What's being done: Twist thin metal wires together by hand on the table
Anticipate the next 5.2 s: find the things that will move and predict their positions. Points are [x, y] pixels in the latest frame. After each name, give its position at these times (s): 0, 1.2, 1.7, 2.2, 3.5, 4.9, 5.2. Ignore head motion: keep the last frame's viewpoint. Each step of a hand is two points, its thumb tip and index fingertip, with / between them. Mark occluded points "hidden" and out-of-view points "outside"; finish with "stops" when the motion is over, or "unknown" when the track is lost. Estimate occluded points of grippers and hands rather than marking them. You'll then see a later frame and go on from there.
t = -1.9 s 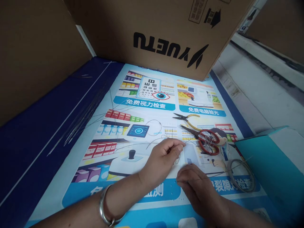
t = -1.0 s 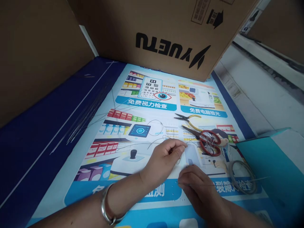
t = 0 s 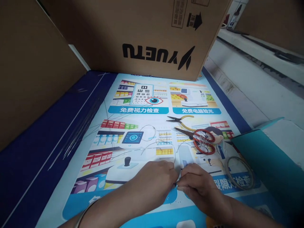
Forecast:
thin metal wire with hooked end: [211, 182] [206, 175] [215, 163] [204, 164] [230, 151] [205, 155] [211, 167]
left hand: [173, 182]/[173, 186] [188, 172]/[174, 169] unknown
right hand: [182, 185]/[179, 191] [188, 187]/[188, 182] [200, 164]/[196, 171] [194, 167]/[193, 170] [214, 150]/[207, 149] [211, 159]/[207, 152] [194, 174]/[192, 180]

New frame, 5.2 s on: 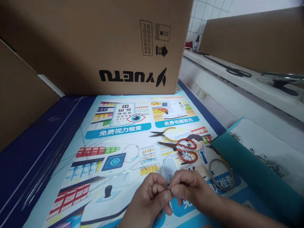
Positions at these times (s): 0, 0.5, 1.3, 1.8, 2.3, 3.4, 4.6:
thin metal wire with hooked end: [189, 176] [191, 173] [184, 168] [187, 164] [189, 163] [191, 193] [194, 199]
left hand: [173, 189]/[165, 187] [172, 187]/[165, 184] [163, 189]/[161, 198] [165, 186]/[165, 196] [157, 171]/[159, 179] [155, 169]/[158, 171] [155, 169]/[158, 171]
right hand: [173, 188]/[173, 194] [171, 184]/[170, 186] [172, 182]/[173, 180] [173, 179]/[173, 181] [173, 176]/[172, 183] [169, 204]/[162, 208] [165, 205]/[162, 208]

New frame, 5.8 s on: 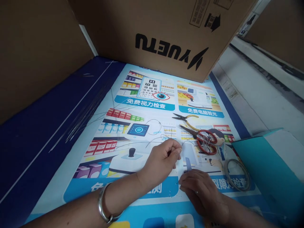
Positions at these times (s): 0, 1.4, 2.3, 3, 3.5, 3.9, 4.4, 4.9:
thin metal wire with hooked end: [219, 198] [226, 191] [225, 187] [227, 188] [231, 176] [230, 169] [213, 186] [212, 186]
left hand: [180, 149]/[182, 151] [181, 149]/[183, 153] [181, 154]/[183, 158] [182, 155]/[183, 159] [192, 172]/[192, 175] [186, 162]/[184, 167] [180, 143]/[178, 151] [180, 144]/[178, 152]
right hand: [186, 186]/[181, 187] [187, 182]/[183, 185] [189, 178]/[185, 180] [189, 176]/[185, 179] [200, 169]/[198, 175] [208, 162]/[208, 170] [178, 190]/[178, 195] [176, 188]/[177, 193]

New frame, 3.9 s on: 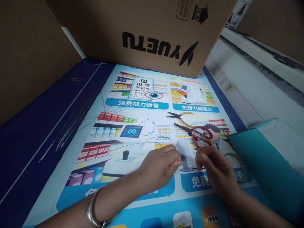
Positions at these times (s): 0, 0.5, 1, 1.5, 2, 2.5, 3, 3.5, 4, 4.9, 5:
thin metal wire with hooked end: [222, 163] [206, 182] [206, 182] [205, 184] [205, 192] [205, 194] [209, 189] [210, 184] [214, 171] [220, 165] [220, 167]
left hand: [179, 160]/[178, 165] [172, 142]/[171, 149] [173, 143]/[171, 151] [173, 143]/[171, 151] [173, 143]/[171, 151] [173, 143]/[172, 151] [164, 175]/[164, 180] [166, 191]/[163, 195] [172, 181]/[174, 185] [192, 168]/[181, 174] [192, 170]/[181, 175]
right hand: [201, 158]/[201, 166] [172, 188]/[172, 194] [171, 187]/[171, 192] [169, 188]/[170, 193] [170, 189]/[169, 193] [169, 190]/[169, 195] [173, 189]/[175, 192] [172, 188]/[174, 193] [181, 179]/[181, 185] [185, 178]/[188, 177] [185, 181]/[188, 181]

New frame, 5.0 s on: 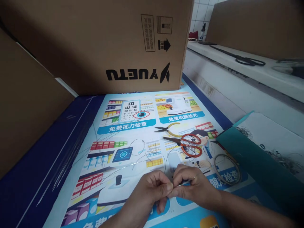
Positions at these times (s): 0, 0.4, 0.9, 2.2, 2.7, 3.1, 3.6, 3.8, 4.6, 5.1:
thin metal wire with hooked end: [202, 172] [201, 172] [201, 163] [195, 174] [197, 197] [197, 199] [198, 206] [198, 215] [197, 224] [196, 226]
left hand: [175, 181]/[168, 188] [176, 184]/[172, 185] [172, 183]/[167, 178] [159, 163]/[160, 166] stops
right hand: [170, 194]/[175, 193] [172, 196]/[176, 196] [183, 182]/[187, 182] [172, 197]/[171, 200] [162, 215]/[164, 219] [161, 212]/[163, 218] [162, 213]/[164, 220] [162, 215]/[163, 221] stops

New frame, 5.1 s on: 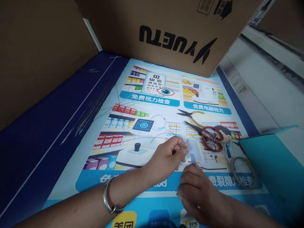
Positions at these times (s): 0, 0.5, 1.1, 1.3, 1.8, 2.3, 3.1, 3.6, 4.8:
thin metal wire with hooked end: [219, 216] [222, 203] [221, 205] [221, 208] [220, 211] [230, 192] [242, 185] [243, 179] [248, 177]
left hand: [188, 149]/[187, 150] [187, 148]/[186, 150] [188, 149]/[187, 151] [188, 148]/[187, 150] [188, 151]/[187, 152] [189, 158]/[188, 161] [193, 165]/[193, 171] [194, 165]/[195, 171] [193, 166]/[196, 172]
right hand: [182, 195]/[181, 201] [185, 189]/[183, 194] [183, 190]/[182, 195] [184, 190]/[181, 195] [183, 191]/[181, 197] [192, 181]/[190, 184] [201, 171]/[200, 172] [203, 170]/[203, 174] [206, 170]/[206, 174]

